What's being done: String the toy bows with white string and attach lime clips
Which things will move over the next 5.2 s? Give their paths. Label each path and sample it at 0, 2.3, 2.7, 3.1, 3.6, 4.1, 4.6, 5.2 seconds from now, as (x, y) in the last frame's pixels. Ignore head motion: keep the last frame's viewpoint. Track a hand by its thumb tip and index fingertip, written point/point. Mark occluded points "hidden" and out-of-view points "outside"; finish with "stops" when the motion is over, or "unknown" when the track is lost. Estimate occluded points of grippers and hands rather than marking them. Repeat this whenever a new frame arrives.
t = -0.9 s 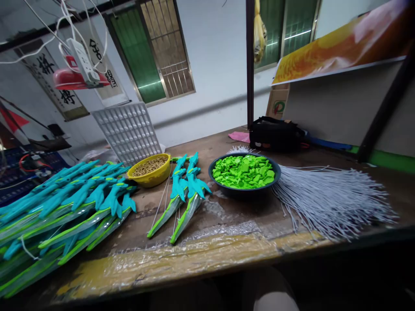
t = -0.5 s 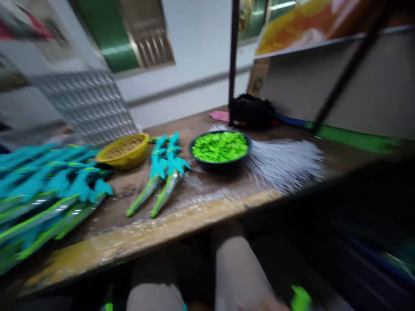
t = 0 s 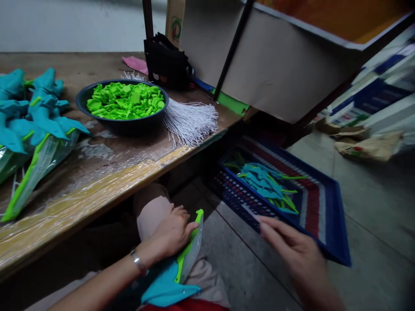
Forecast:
teal and lime toy bow: (165, 285) outside outside outside hidden hidden hidden hidden
white string: hidden (139, 265) outside outside hidden hidden hidden hidden
left hand: (199, 224)/(194, 227) outside unknown

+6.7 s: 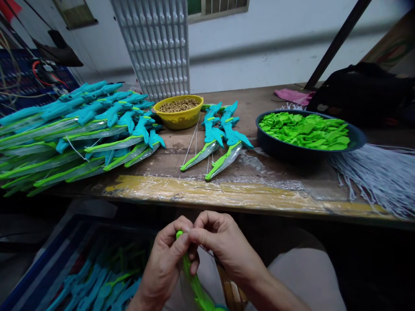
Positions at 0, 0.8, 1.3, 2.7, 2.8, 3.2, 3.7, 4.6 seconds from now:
teal and lime toy bow: (200, 292) (197, 294) (200, 296) hidden hidden hidden (242, 285) (292, 219)
white string: (211, 253) hidden hidden hidden hidden hidden (221, 238) (221, 188)
right hand: (187, 231)/(199, 237) (210, 243)/(195, 254) (199, 230)/(199, 243) (199, 234)/(202, 238) (197, 238)/(204, 240) (274, 147)/(267, 152) (283, 119)/(282, 127) (401, 300)/outside

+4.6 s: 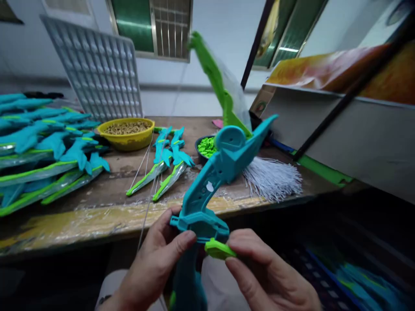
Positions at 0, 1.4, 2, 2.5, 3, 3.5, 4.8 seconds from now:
teal and lime toy bow: (198, 220) hidden hidden hidden (165, 225) (164, 235) (157, 264)
white string: (148, 207) hidden hidden hidden (206, 239) (195, 281) (215, 224)
lime plastic clip: hidden hidden hidden (211, 155) (180, 220) (174, 229) (162, 270)
right hand: (231, 252)/(231, 244) (196, 188)/(198, 197) (214, 156)/(216, 154) (210, 151)/(211, 153) (177, 210)/(172, 218) (170, 220)/(163, 228) (164, 269)/(155, 263)

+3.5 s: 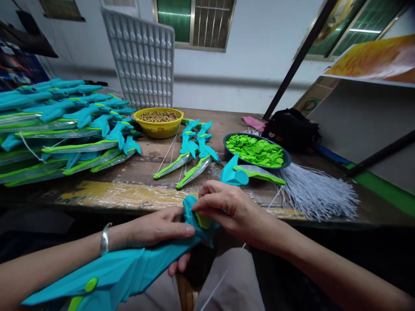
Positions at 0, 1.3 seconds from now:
teal and lime toy bow: (193, 223) (182, 247)
white string: (224, 276) (247, 226)
lime plastic clip: (203, 219) (188, 254)
left hand: (199, 229)/(204, 237) (190, 272)/(181, 269)
right hand: (199, 209)/(193, 216) (189, 254)/(182, 246)

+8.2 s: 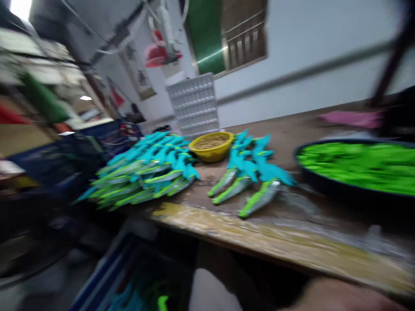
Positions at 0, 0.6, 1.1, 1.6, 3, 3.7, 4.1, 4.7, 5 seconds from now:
teal and lime toy bow: hidden hidden outside outside outside outside outside outside (166, 295)
white string: hidden hidden hidden hidden outside outside outside (202, 292) (182, 281)

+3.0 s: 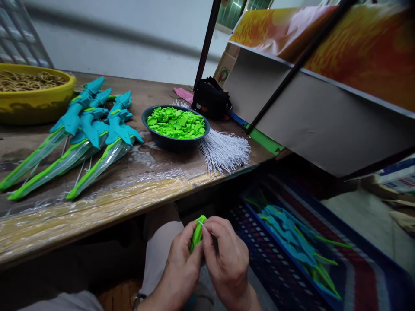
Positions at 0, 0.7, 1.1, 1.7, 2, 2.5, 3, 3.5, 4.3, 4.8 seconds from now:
teal and lime toy bow: (197, 235) outside outside hidden hidden hidden hidden hidden hidden hidden
white string: (202, 225) (194, 231) (134, 271) outside hidden hidden hidden hidden hidden hidden
left hand: (209, 234)/(211, 221) (187, 220)/(189, 227) unknown
right hand: (210, 230)/(203, 229) (204, 236)/(203, 226) unknown

